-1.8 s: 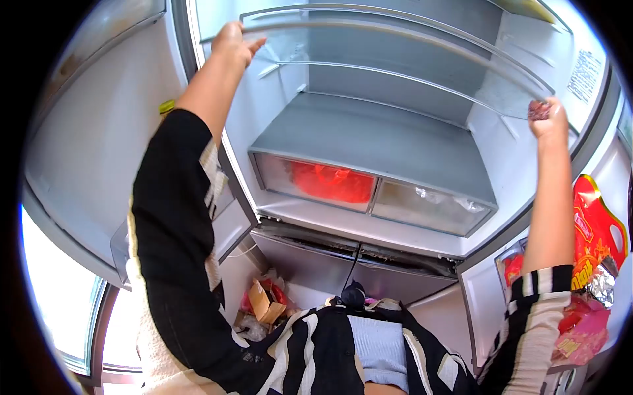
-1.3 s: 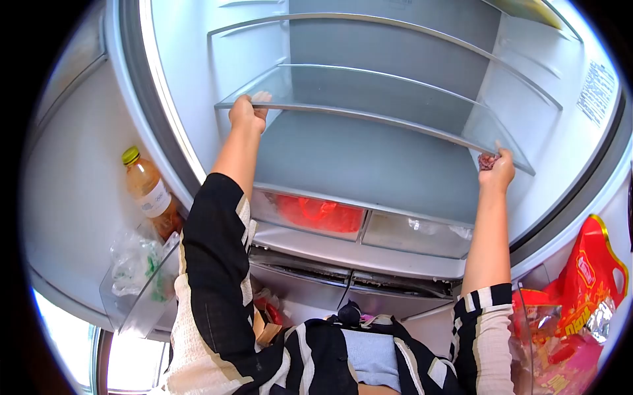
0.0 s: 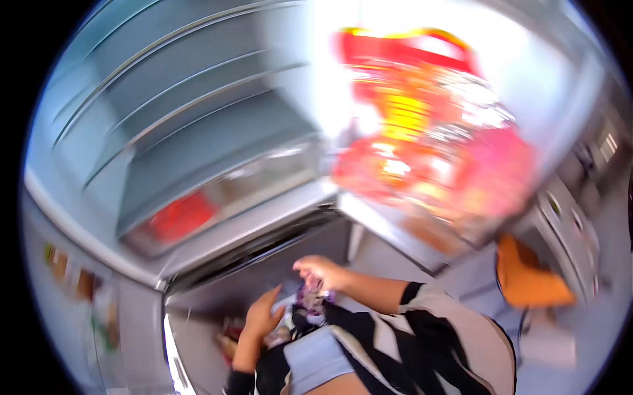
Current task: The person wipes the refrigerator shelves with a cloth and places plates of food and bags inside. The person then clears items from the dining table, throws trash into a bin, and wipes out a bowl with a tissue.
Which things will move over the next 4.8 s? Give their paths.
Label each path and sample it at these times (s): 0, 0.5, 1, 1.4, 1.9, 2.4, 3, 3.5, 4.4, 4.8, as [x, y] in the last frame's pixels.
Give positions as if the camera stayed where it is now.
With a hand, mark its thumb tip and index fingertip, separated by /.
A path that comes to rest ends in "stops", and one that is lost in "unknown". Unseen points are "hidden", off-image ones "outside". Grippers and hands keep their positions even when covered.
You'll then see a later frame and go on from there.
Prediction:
small pink patterned cloth: [311, 286] [446, 298] [495, 267] [558, 253] [574, 245] [580, 229] stops
round white bowl of green beans: hidden [564, 200] [564, 200] [564, 200] [564, 200] [564, 200] [568, 206] [582, 205] [579, 235] [572, 262]
square pink dish of chopped vegetables: hidden [585, 222] [585, 222] [585, 222] [585, 222] [585, 222] [585, 222] [585, 222] [594, 235] [613, 245]
left hand: [288, 309]/[282, 286] [333, 318]/[331, 303] [372, 325]/[374, 314] [464, 264]/[463, 259] [499, 209]/[499, 211] [518, 187]/[518, 190] [557, 201]/[555, 206] [574, 210]/[573, 216] [588, 223]/[587, 226] [609, 225]/[608, 229]
right hand: [301, 265]/[305, 270] [452, 287]/[456, 295] [510, 265]/[509, 263] [567, 248]/[568, 248] [579, 247]/[578, 245] [526, 240]/[525, 240] [561, 234]/[559, 234] [573, 230]/[571, 236] [567, 233]/[565, 244] [547, 266]/[543, 277]

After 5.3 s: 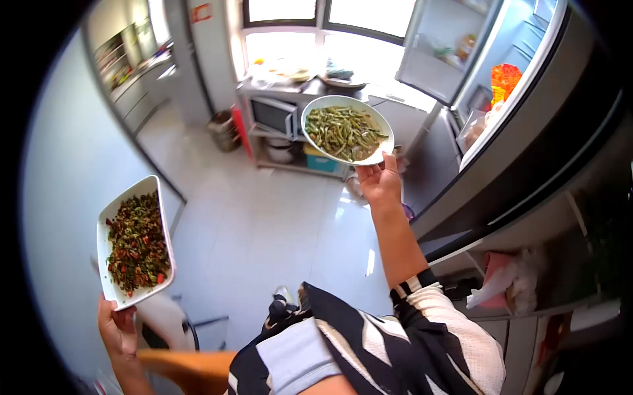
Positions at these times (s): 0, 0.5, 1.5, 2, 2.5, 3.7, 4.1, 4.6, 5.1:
round white bowl of green beans: [347, 129] [458, 74] [578, 143] [583, 154] [588, 176] hidden hidden [579, 150] [579, 150]
square pink dish of chopped vegetables: [136, 242] [289, 63] [499, 65] [547, 98] [558, 116] hidden [541, 93] stops
clear bag of dark food: [339, 73] [339, 73] [339, 73] [339, 73] [339, 73] [339, 73] [340, 84] [424, 86] [511, 104]
left hand: [111, 297]/[112, 280] [245, 69]/[251, 66] [477, 49]/[480, 55] [537, 84]/[540, 90] [550, 101]/[553, 108] [365, 71]/[369, 69] [334, 82]/[327, 81] [379, 68]/[383, 67] [375, 80]/[376, 80]
right hand: [387, 146]/[378, 144] [471, 91]/[476, 93] [582, 143]/[585, 152] [588, 156]/[590, 165] [593, 176]/[593, 186] [438, 81]/[440, 78] [345, 89]/[351, 94] [425, 90]/[426, 93] [512, 106]/[512, 109]

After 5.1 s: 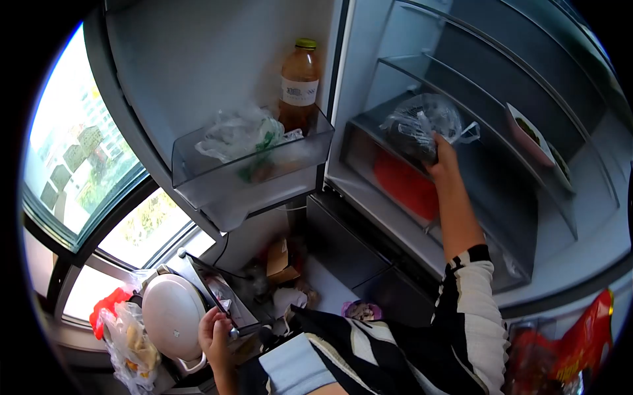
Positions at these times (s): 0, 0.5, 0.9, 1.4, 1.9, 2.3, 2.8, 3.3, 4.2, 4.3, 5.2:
clear bag of dark food: [423, 126] [427, 127] [444, 107] [444, 107] [444, 107] [444, 107] [444, 107] [444, 107] [444, 107] [444, 107] hidden
large clear bag of flatbread: [139, 341] [139, 341] [139, 341] [139, 341] [134, 363] [159, 333] [297, 305] [475, 161] [482, 155] [487, 163] hidden
small clear bag of bread: hidden hidden outside outside [129, 393] [123, 382] [101, 343] [241, 323] [432, 135] [438, 134] hidden
left hand: [217, 322]/[215, 311] [228, 385]/[220, 374] outside outside [157, 393]/[147, 392] [122, 381]/[122, 379] [103, 357]/[85, 344] [212, 296]/[205, 262] [441, 153]/[446, 116] [441, 155]/[439, 117] [138, 374]/[127, 374]
right hand: [431, 133]/[427, 132] [435, 124]/[433, 123] [379, 218]/[377, 214] [165, 361]/[136, 332] [125, 318]/[124, 319] [153, 298]/[152, 299] [344, 293]/[331, 261] [519, 173]/[523, 158] [449, 165]/[464, 140] [432, 164]/[445, 135] [434, 211]/[435, 194]

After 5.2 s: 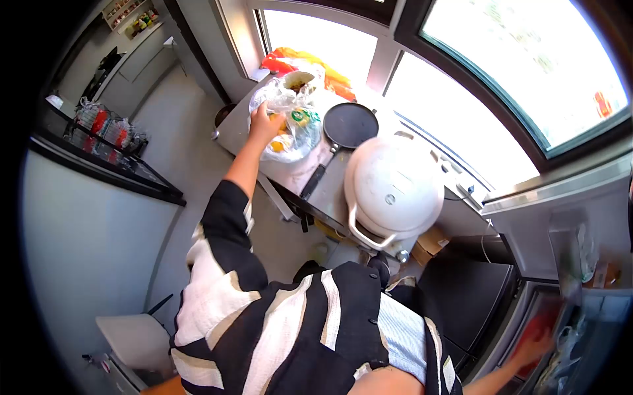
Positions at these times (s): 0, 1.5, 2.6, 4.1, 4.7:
clear plastic bag with tub of leftovers: [297, 87] [308, 93] [329, 151] [173, 232] [140, 174]
metal spoon: hidden hidden [334, 153] hidden [157, 182]
left hand: [280, 115]/[266, 100] [292, 90]/[290, 86] [305, 143]/[309, 125] [160, 232]/[175, 219] [137, 175]/[151, 167]
right hand: [538, 335]/[549, 331] [442, 333]/[447, 328] [378, 200]/[380, 178] [175, 187]/[171, 187] [152, 184]/[146, 174]

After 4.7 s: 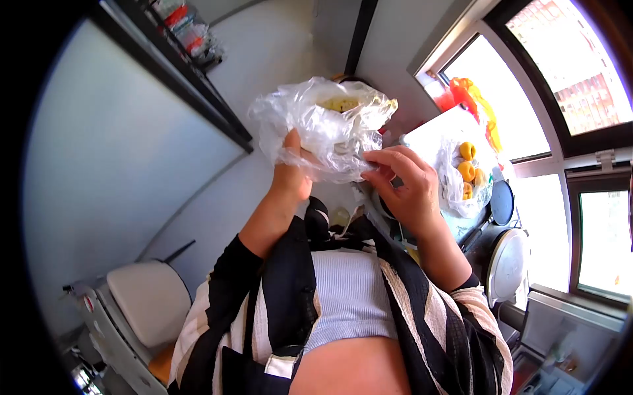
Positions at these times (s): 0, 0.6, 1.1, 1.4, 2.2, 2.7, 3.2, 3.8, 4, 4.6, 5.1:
clear plastic bag with tub of leftovers: [324, 126] [276, 92] [273, 34] outside outside outside outside outside outside outside outside
metal spoon: [364, 161] [288, 65] [303, 11] outside outside outside outside outside outside outside outside
left hand: [303, 119]/[314, 113] [250, 91]/[271, 87] [250, 38]/[266, 37] [259, 1]/[272, 3] outside outside outside outside outside outside outside
right hand: [373, 170]/[377, 153] [306, 56]/[308, 55] outside outside outside outside outside outside outside outside outside

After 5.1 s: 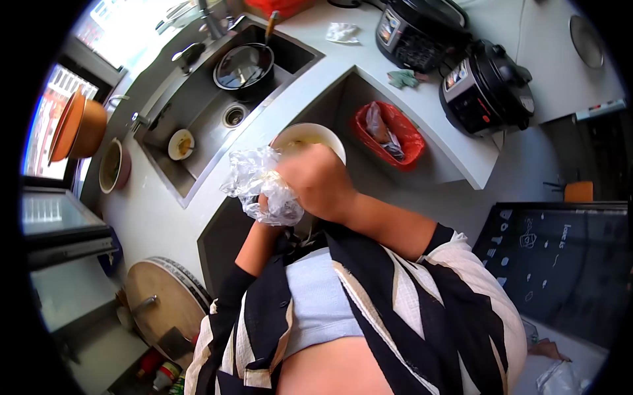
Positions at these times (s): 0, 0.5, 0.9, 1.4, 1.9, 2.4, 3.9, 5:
clear plastic bag with tub of leftovers: [280, 173] [388, 121] [409, 109] [374, 154] [399, 158] [396, 144] hidden hidden
small white bowl with yellow residue: hidden [369, 136] [354, 147] [293, 161] [207, 175] [226, 151] hidden hidden
left hand: [283, 178]/[289, 154] [347, 127]/[374, 130] [335, 140]/[336, 140] [261, 173]/[279, 162] [189, 169]/[197, 175] [211, 152]/[218, 160] [553, 160]/[560, 155] [566, 101]/[567, 98]
right hand: [293, 184]/[283, 168] [409, 128]/[415, 105] [421, 119]/[424, 111] [395, 168]/[391, 153] [415, 172]/[416, 168] [416, 197]/[418, 190] [552, 191]/[552, 190] [564, 157]/[563, 157]

